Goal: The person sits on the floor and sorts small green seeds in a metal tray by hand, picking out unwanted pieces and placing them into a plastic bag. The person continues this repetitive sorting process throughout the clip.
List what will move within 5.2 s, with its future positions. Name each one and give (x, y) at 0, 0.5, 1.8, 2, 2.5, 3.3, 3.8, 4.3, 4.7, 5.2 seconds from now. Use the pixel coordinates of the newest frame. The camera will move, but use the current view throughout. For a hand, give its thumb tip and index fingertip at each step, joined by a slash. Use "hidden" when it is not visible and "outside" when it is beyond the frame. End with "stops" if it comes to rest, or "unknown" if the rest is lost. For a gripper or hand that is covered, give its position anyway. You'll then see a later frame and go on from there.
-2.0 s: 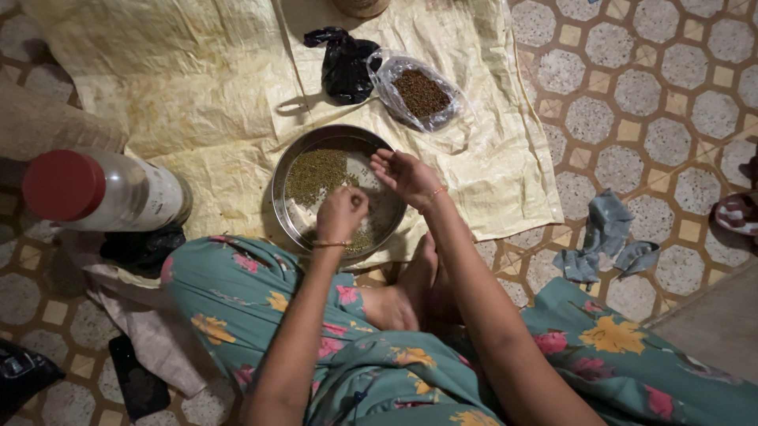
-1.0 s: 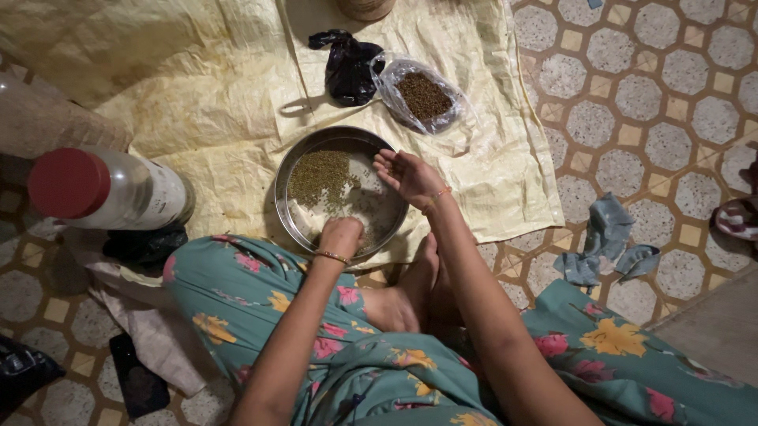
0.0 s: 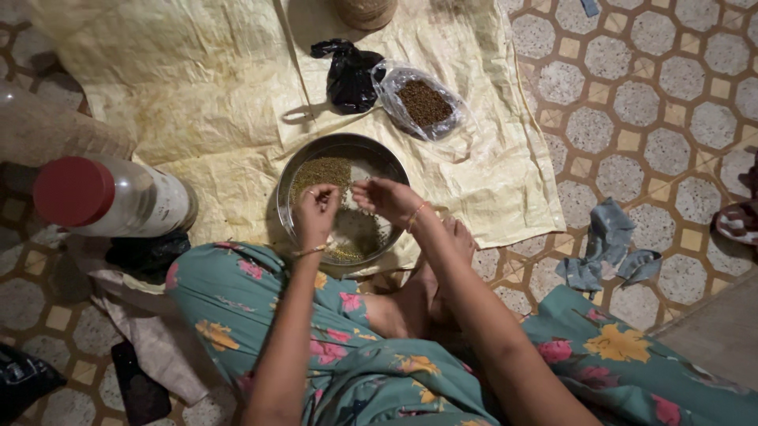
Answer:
small handful of seeds: (396, 178) (395, 176) (400, 177) (399, 178) (396, 177) (414, 168) stops
left hand: (337, 191)/(335, 190) (330, 220)/(339, 220) (340, 218)/(341, 216) (347, 214)/(344, 215) (336, 208)/(348, 199) (350, 198)/(345, 201) (343, 183)/(340, 187) (350, 190)/(346, 188) (345, 189)/(344, 193) (356, 191)/(346, 191)
right hand: (372, 177)/(354, 186) (398, 156)/(381, 159) (404, 158)/(385, 160) (403, 159)/(386, 160) (403, 157)/(385, 158) (421, 152)/(407, 149) stops

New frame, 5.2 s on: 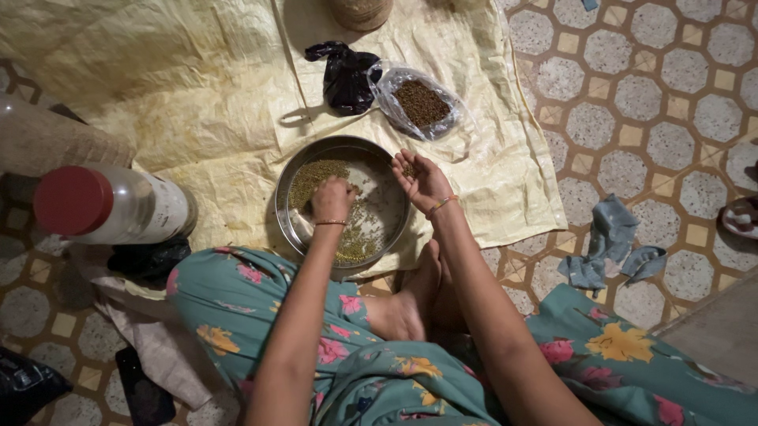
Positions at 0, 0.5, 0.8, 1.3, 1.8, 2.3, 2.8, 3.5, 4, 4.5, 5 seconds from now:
left hand: (356, 196)/(346, 196) (353, 195)/(347, 195) (343, 190)/(340, 191) (351, 183)/(349, 182) (352, 188)/(348, 185) (344, 189)/(344, 185) (347, 183)/(347, 185) (386, 158)/(384, 152) (353, 184)/(347, 187) (355, 178)/(354, 182) (352, 182)/(354, 187)

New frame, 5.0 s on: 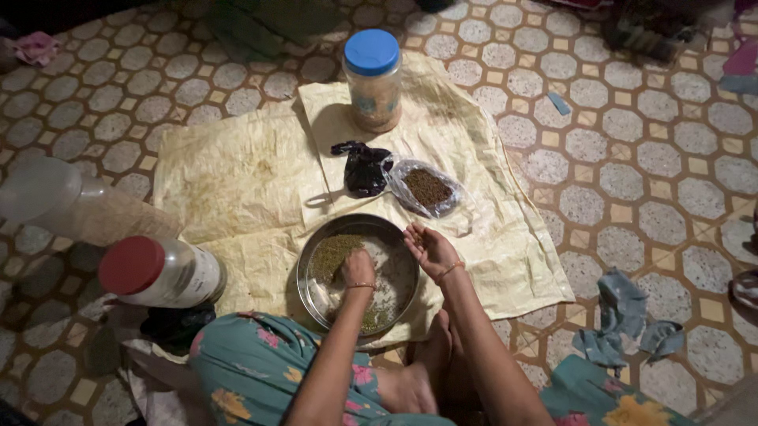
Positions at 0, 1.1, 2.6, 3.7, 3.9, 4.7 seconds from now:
left hand: (362, 254)/(363, 259) (364, 255)/(358, 260) (361, 261)/(359, 258) (364, 265)/(362, 262) (386, 245)/(382, 244) (353, 272)/(351, 277)

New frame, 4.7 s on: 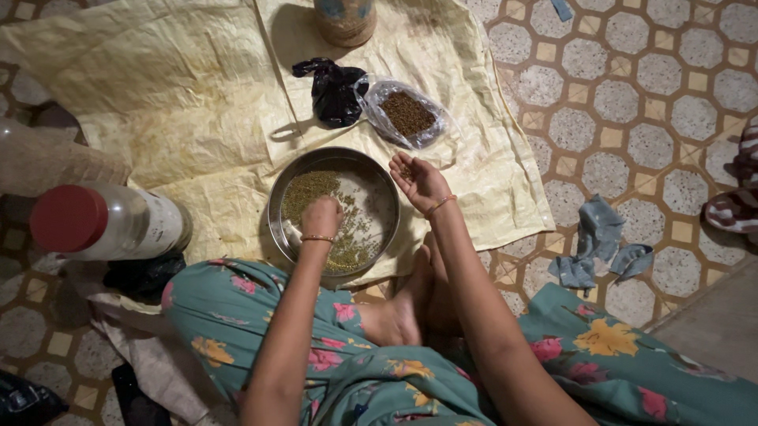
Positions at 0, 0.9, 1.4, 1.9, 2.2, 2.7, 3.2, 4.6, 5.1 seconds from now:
small handful of seeds: (410, 175) (407, 175) (407, 176) (407, 176) (405, 175) (405, 175) (394, 185) (403, 176) (403, 176)
left hand: (337, 212)/(336, 217) (337, 211)/(334, 212) (343, 218)/(339, 220) (329, 211)/(328, 208) (334, 208)/(332, 209) (335, 207)/(331, 208) (370, 182)/(366, 179) (338, 197)/(339, 199) (339, 199)/(334, 193)
right hand: (416, 158)/(400, 156) (415, 159)/(398, 156) (414, 159)/(398, 156) (413, 160)/(397, 157) (414, 159)/(397, 157) (412, 160)/(396, 157) (394, 165)/(376, 166) (412, 159)/(395, 157) (410, 160)/(395, 157)

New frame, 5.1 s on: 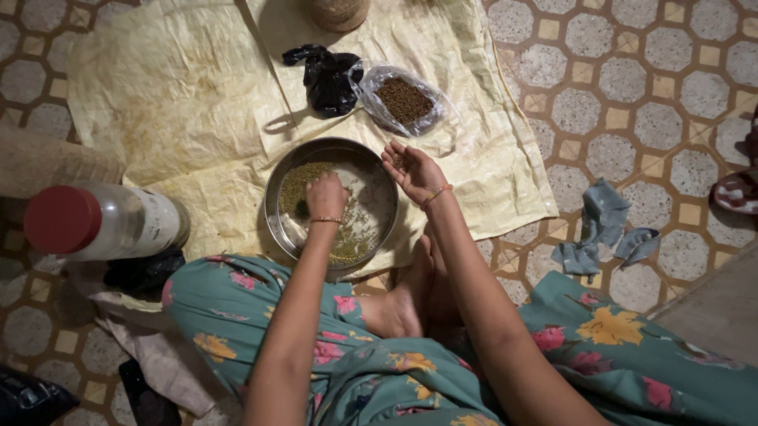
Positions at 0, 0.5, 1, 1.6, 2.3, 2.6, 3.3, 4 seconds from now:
left hand: (337, 189)/(332, 182) (349, 191)/(344, 192) (345, 186)/(341, 184) (358, 160)/(355, 159) (342, 192)/(337, 191) (345, 180)/(339, 177) (350, 200)/(349, 200) (354, 199)/(354, 201)

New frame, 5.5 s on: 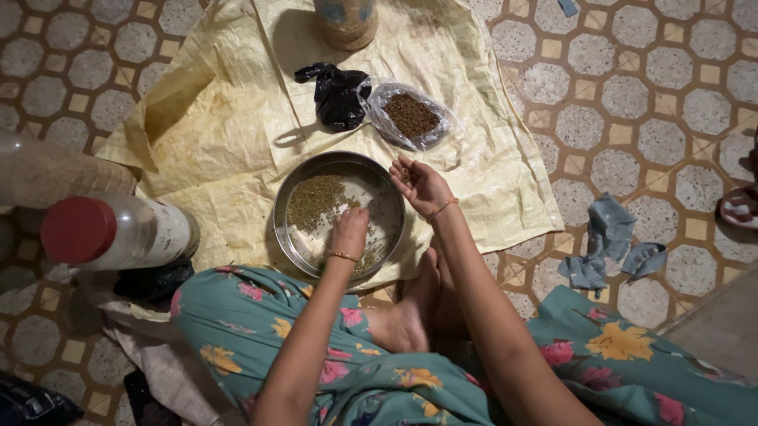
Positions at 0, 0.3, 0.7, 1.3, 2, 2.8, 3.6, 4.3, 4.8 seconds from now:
small handful of seeds: (407, 178) (403, 184) (392, 182) (402, 175) (404, 175) (403, 176) (401, 176) (388, 185) (395, 182)
left hand: (359, 222)/(363, 215) (366, 205)/(363, 201) (359, 185)/(359, 183) (322, 213)/(329, 209) (317, 210)/(316, 209) (330, 216)/(329, 219) (336, 217)/(334, 209) (352, 201)/(347, 197) (338, 190)/(338, 188)
right hand: (416, 161)/(400, 159) (407, 163)/(391, 162) (399, 163)/(381, 164) (410, 160)/(397, 158) (411, 161)/(397, 158) (410, 162)/(395, 159) (408, 162)/(394, 160) (392, 168)/(376, 168) (398, 164)/(383, 164)

